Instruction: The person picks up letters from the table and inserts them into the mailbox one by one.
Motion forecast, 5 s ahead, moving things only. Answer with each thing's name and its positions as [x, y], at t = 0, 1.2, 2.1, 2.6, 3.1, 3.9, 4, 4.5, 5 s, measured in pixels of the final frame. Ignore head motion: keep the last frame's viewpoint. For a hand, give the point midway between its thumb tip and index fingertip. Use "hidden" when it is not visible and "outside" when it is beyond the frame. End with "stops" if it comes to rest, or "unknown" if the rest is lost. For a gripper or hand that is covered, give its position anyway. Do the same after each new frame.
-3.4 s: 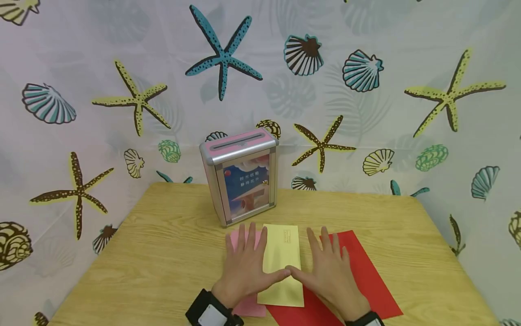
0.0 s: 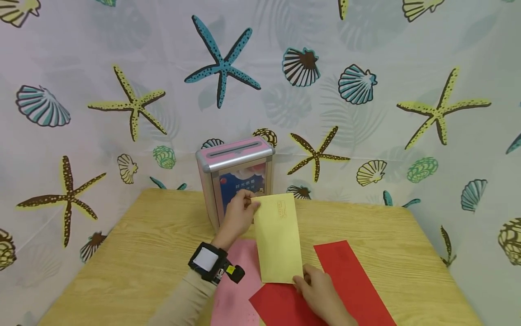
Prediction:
yellow envelope: [278, 240] [269, 182] [239, 111] [236, 104] [237, 107] [233, 115] [233, 117] [233, 123] [232, 128]
left hand: [260, 198] [258, 197] [228, 134] [226, 126] [228, 127] [224, 133] stops
right hand: [295, 275] [285, 217] [258, 148] [254, 135] [254, 134] [251, 126] stops

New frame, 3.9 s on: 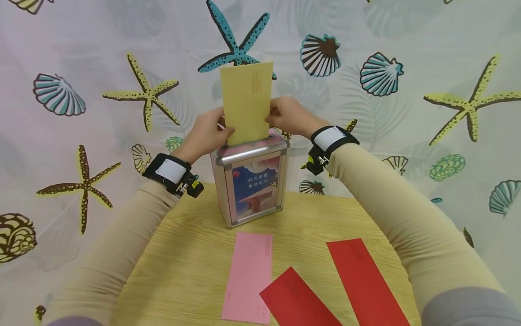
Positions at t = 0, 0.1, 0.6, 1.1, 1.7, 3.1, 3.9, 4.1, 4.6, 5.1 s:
yellow envelope: [247, 107] [247, 109] [248, 115] [246, 120] [248, 130] hidden hidden hidden hidden hidden
left hand: [237, 125] [237, 122] [236, 124] [235, 123] [241, 122] [273, 174] [291, 224] [293, 239] [292, 285] [278, 293]
right hand: [266, 119] [266, 121] [267, 118] [265, 119] [264, 120] [306, 160] [316, 224] [316, 240] [322, 288] [333, 313]

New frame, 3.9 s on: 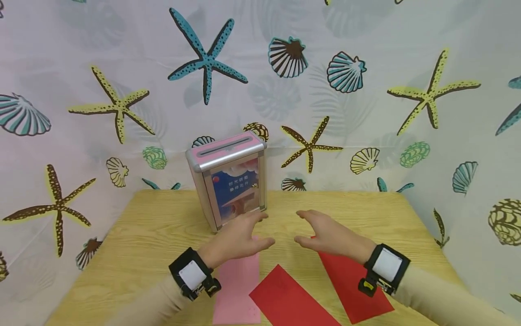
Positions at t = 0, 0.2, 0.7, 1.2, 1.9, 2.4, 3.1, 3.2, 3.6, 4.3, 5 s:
red envelope: [291, 303] [291, 303] [291, 303] [291, 303] [288, 300] [289, 299] [288, 292] [288, 292] [288, 292] [297, 287] [284, 247]
pink envelope: [239, 280] [239, 280] [239, 280] [239, 280] [245, 268] [246, 267] [241, 261] [240, 267] stops
left hand: [272, 223] [275, 237] [277, 282] [264, 292] [268, 289] [269, 286] [267, 280] [267, 279] [267, 279] [264, 261] [268, 248]
right hand: [296, 221] [297, 236] [306, 281] [317, 304] [316, 309] [312, 301] [306, 297] [307, 295] [306, 294] [315, 284] [310, 253]

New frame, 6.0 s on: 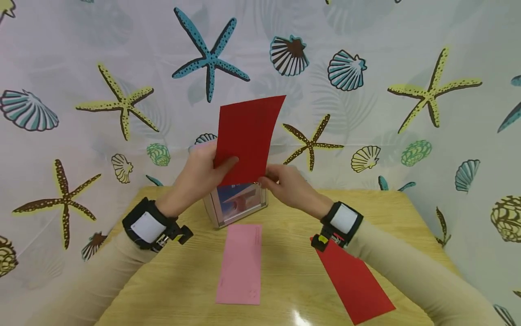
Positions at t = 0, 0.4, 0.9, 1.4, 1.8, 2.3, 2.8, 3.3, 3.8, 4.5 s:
red envelope: [247, 143] [228, 95] [226, 89] [222, 106] [221, 107] [224, 112] [228, 120] [230, 127] [231, 138] hidden
left hand: [241, 153] [227, 112] [225, 106] [218, 111] [219, 117] [218, 120] [219, 119] [220, 132] [219, 139] [241, 185]
right hand: [259, 179] [250, 135] [246, 124] [248, 135] [248, 134] [245, 130] [246, 131] [248, 127] [247, 127] [282, 175]

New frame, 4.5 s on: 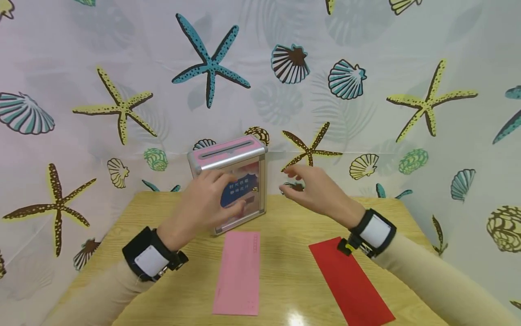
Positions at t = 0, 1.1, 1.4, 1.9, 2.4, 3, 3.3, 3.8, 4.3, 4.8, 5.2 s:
red envelope: [349, 281] [349, 281] [349, 281] [349, 281] [348, 281] [346, 276] [346, 275] [346, 277] [347, 279] [332, 257] [319, 239]
left hand: [241, 191] [267, 233] [292, 228] [310, 234] [316, 247] [316, 246] [319, 248] [321, 249] [320, 242] [305, 222] [297, 206]
right hand: [282, 182] [333, 231] [348, 241] [352, 269] [350, 281] [346, 281] [346, 279] [347, 280] [348, 281] [352, 274] [338, 260]

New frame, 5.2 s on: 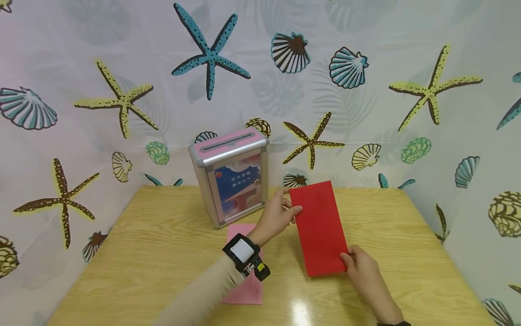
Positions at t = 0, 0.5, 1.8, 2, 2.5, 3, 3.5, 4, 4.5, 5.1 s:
red envelope: [320, 229] [306, 212] [260, 157] [260, 135] [247, 100] [231, 101] [230, 110] [226, 112] [225, 117] [230, 125]
left hand: [299, 198] [291, 224] [242, 164] [239, 146] [228, 114] [218, 118] [219, 125] stops
right hand: [339, 251] [322, 236] [272, 169] [270, 150] [259, 124] [249, 129] stops

